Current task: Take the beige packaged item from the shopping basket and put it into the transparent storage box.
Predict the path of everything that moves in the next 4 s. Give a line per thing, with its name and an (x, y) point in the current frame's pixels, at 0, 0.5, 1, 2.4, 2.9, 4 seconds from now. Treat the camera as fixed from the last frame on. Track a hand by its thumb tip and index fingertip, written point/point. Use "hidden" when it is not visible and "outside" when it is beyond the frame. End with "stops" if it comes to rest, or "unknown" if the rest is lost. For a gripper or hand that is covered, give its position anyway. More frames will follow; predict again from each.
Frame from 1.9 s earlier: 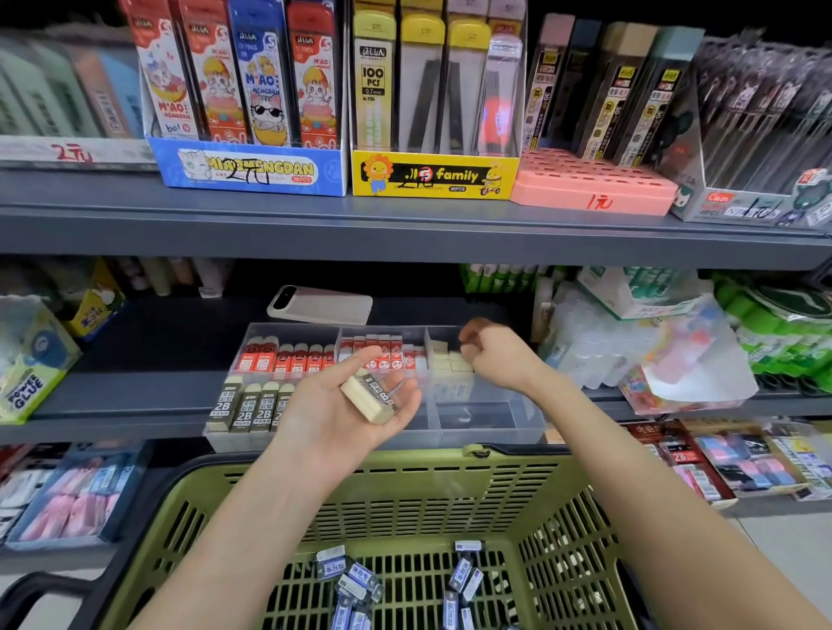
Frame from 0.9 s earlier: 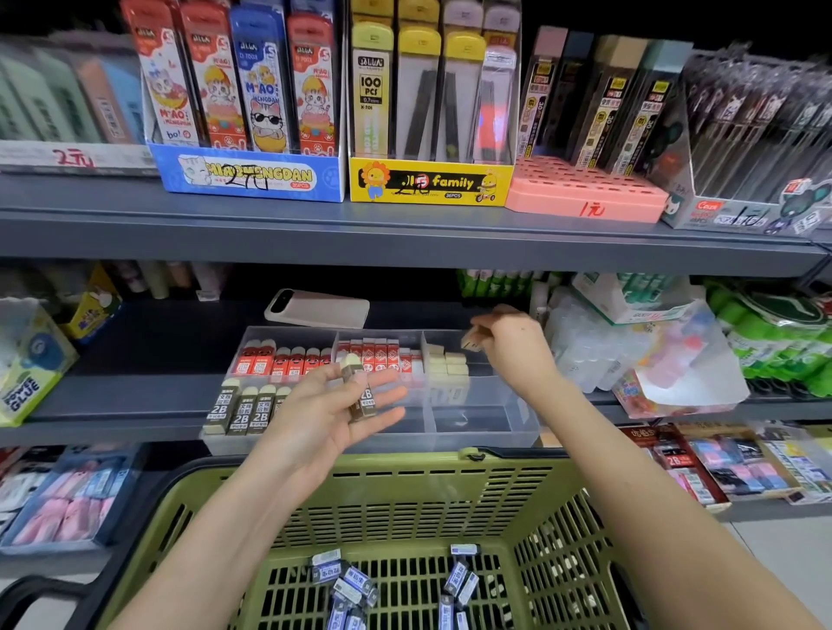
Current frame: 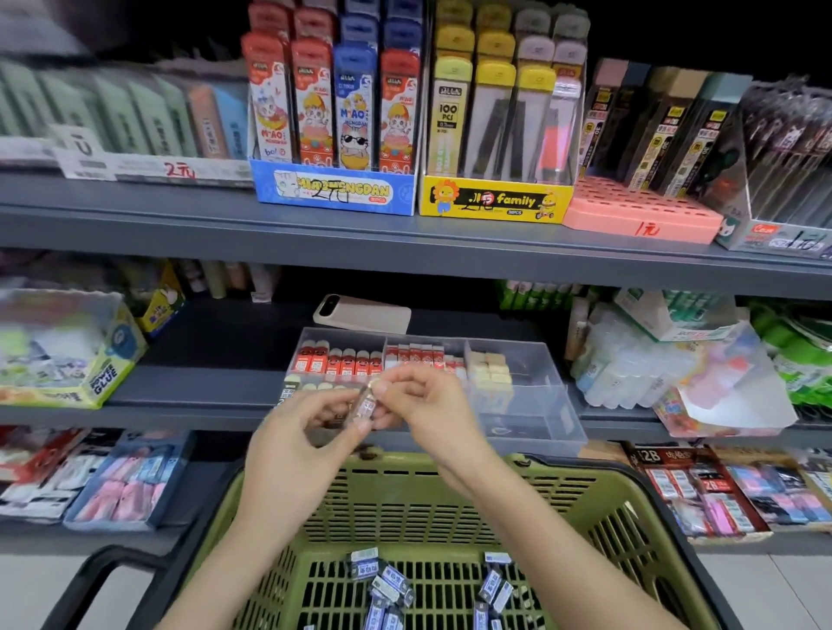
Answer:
black-sleeved 2B eraser: (365, 405) (304, 400) stops
beige eraser: hidden hidden hidden outside hidden (361, 579)
left hand: (370, 423)/(368, 392) (300, 435)/(289, 394) (282, 503)/(278, 466) (276, 521)/(276, 486) (280, 519)/(279, 490) (371, 551)/(376, 573)
right hand: (376, 386)/(373, 385) (321, 373)/(312, 389) (394, 567)/(399, 556) outside outside outside

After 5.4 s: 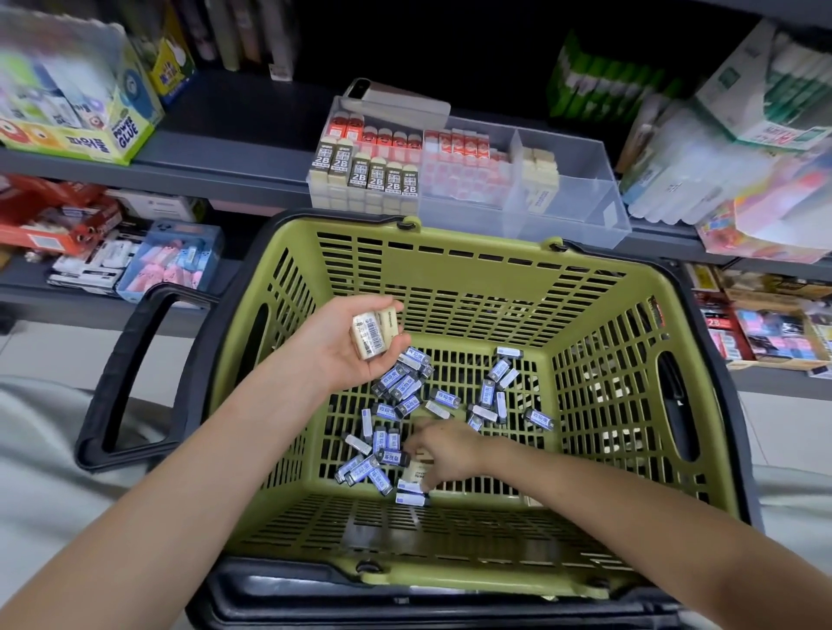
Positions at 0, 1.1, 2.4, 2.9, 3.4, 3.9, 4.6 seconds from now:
beige eraser with barcode: (368, 335) (386, 364) (456, 205) (498, 185) (491, 184) (492, 193) (476, 179)
beige drawing eraser: (416, 469) (422, 347) (500, 178) (537, 149) (572, 165) (569, 171) (566, 179)
beige eraser: (389, 325) (412, 329) (485, 160) (521, 131) (520, 147) (525, 155) (566, 163)
beige eraser: hidden (389, 338) (461, 176) (496, 152) (499, 153) (501, 161) (493, 161)
left hand: (397, 306)/(407, 315) (427, 325)/(432, 335) (499, 153)/(508, 163) (537, 115)/(541, 138) (511, 113)/(535, 142) (516, 113)/(531, 151) (489, 125)/(525, 151)
right hand: (420, 484)/(408, 452) (518, 493)/(519, 465) (580, 151)/(571, 170) (542, 151)/(546, 140) (576, 156)/(569, 152) (534, 101)/(536, 132) (569, 152)/(568, 150)

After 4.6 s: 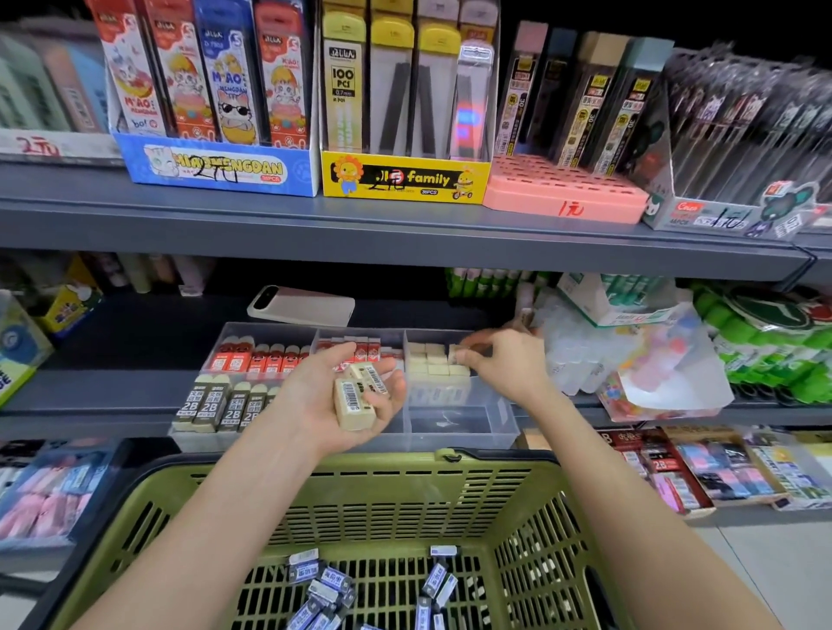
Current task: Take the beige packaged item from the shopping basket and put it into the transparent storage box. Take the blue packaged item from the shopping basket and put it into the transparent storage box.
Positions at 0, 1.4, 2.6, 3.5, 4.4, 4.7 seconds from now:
beige eraser with barcode: (352, 403) (349, 393) (477, 361) (476, 373) stops
beige eraser: (369, 381) (460, 353) (457, 360) stops
left hand: (361, 349)/(399, 367) (354, 339)/(378, 352) (421, 414)/(415, 402) (346, 521)/(344, 510) (318, 617)/(337, 559) (334, 612)/(336, 568)
right hand: (456, 345)/(458, 340) (463, 341)/(449, 340) (475, 354)/(469, 354) (424, 541)/(421, 523) (438, 600)/(439, 569) (445, 608)/(448, 575)

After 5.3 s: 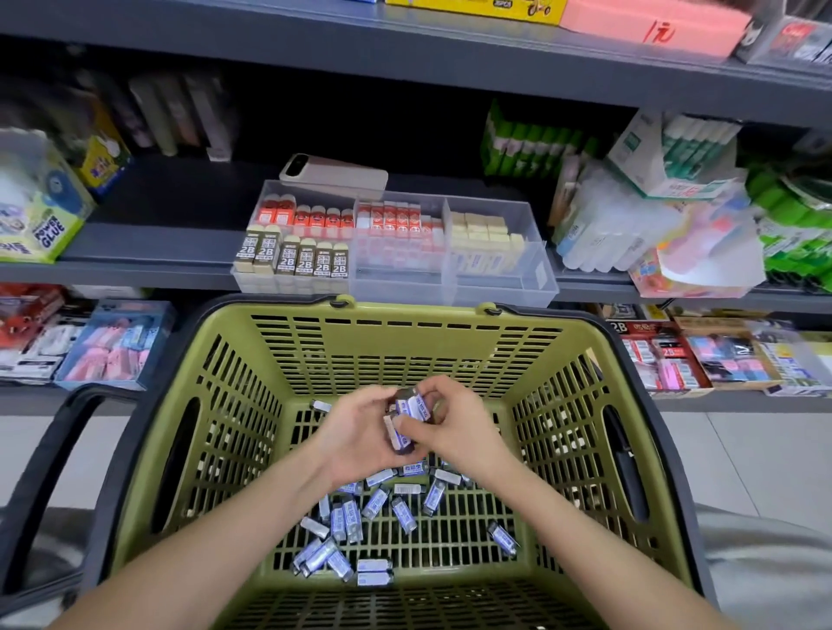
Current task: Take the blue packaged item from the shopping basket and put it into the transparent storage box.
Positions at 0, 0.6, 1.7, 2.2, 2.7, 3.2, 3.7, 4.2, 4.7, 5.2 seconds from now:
bunch of blue-labelled erasers: (400, 425) (375, 417) (373, 412) (292, 263) (276, 243) (274, 248) (272, 263) (275, 262) (282, 272) (266, 264)
blue-labelled eraser: hidden hidden (431, 419) (399, 263) hidden hidden hidden (369, 282) stops
blue-labelled eraser: hidden hidden hidden (321, 236) (302, 221) (300, 219) (381, 257) hidden hidden hidden
blue-labelled eraser: hidden hidden hidden (300, 255) (284, 239) (285, 237) (288, 248) (289, 246) (303, 252) (373, 249)
left hand: (405, 393)/(432, 400) (389, 376)/(401, 402) (413, 391)/(405, 400) (313, 227)/(327, 242) (287, 214)/(304, 227) (288, 207)/(299, 222) (293, 220)/(308, 237) (294, 203)/(308, 241) (291, 218)/(316, 241) (266, 207)/(295, 234)
right hand: (395, 418)/(410, 397) (453, 438)/(475, 434) (397, 392)/(418, 395) (394, 258)/(418, 249) (369, 256)/(380, 286) (306, 234)/(308, 233) (371, 249)/(369, 238) (366, 257)/(391, 284) (297, 263)/(298, 239) (378, 248)/(391, 243)

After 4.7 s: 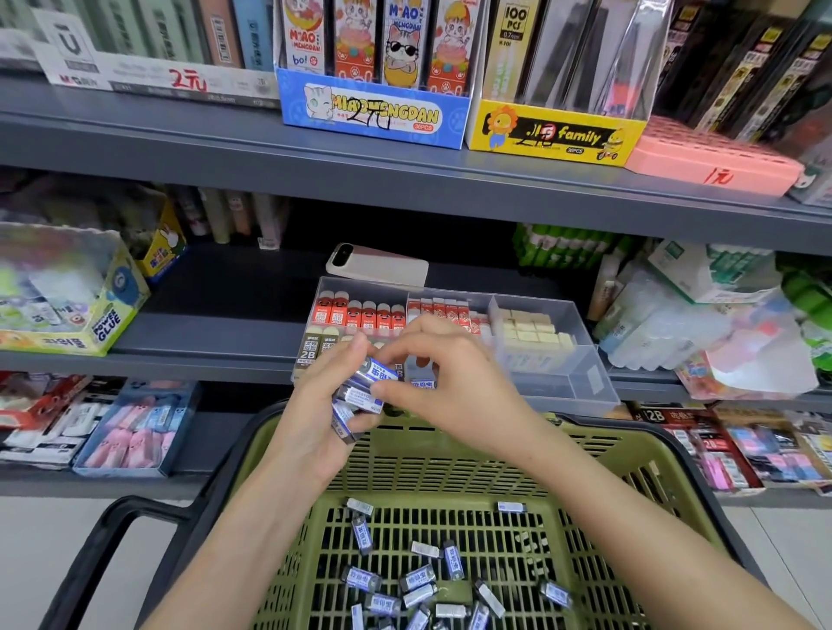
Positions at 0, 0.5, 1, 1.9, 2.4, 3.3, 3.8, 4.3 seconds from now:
bunch of blue-labelled erasers: (359, 395) (345, 389) (346, 392) (337, 392) (341, 389) (349, 394) stops
blue-labelled eraser: (380, 373) (433, 356) hidden hidden hidden (424, 365) stops
left hand: (370, 340)/(386, 356) (348, 330)/(368, 350) (353, 333)/(372, 354) (344, 327)/(372, 355) (338, 327)/(366, 353) (347, 333)/(374, 358) (349, 333)/(374, 354) (338, 325)/(376, 350)
right hand: (370, 381)/(368, 354) (435, 351)/(450, 350) (429, 367)/(434, 371) (351, 380)/(355, 378) (445, 351)/(445, 345) (433, 348)/(432, 359) (421, 365)/(412, 354) (379, 365)/(377, 349)

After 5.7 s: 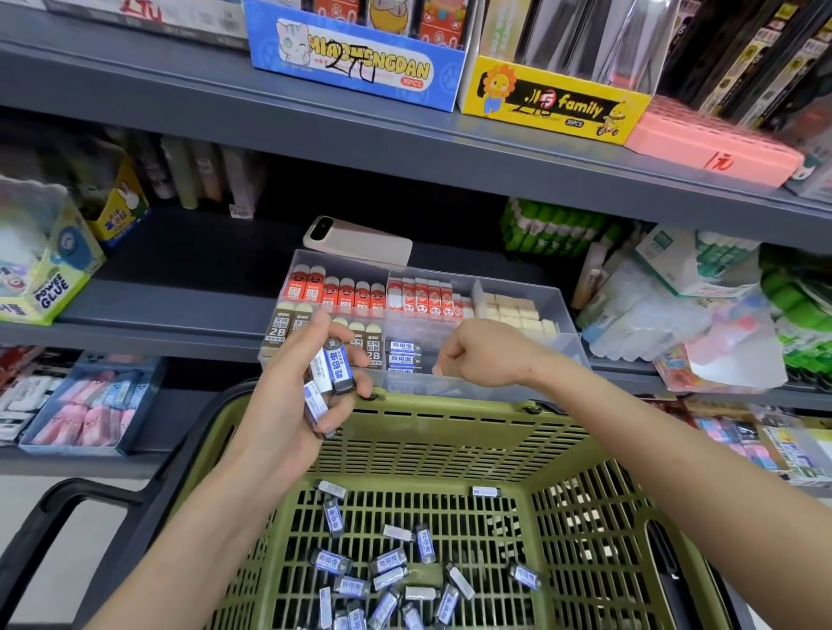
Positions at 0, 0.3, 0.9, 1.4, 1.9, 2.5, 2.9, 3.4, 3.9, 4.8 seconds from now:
bunch of blue-labelled erasers: (326, 381) (324, 381) (355, 382) (358, 373) (351, 374) (365, 378) (363, 403) (355, 384) (356, 383) (522, 324)
blue-labelled eraser: (339, 366) (337, 366) (369, 370) (453, 331) (439, 370) (442, 374) (442, 374) (442, 374) (442, 374) hidden
blue-labelled eraser: (320, 372) (318, 372) (349, 368) (363, 355) (358, 358) (377, 357) (389, 380) (448, 355) (442, 355) (450, 352)
left hand: (328, 316)/(358, 343) (326, 314)/(353, 343) (343, 317)/(387, 344) (358, 304)/(390, 336) (355, 308)/(387, 339) (356, 302)/(400, 323) (368, 307)/(415, 332) (373, 371)/(388, 315) (369, 362)/(387, 315) (462, 365)/(467, 330)
right hand: (432, 360)/(452, 384) (421, 345)/(445, 387) (416, 325)/(413, 350) (453, 319)/(455, 307) (423, 341)/(443, 347) (432, 331)/(458, 363) (378, 358)/(378, 351) (433, 336)/(422, 330) (420, 329)/(406, 310) (536, 304)/(520, 313)

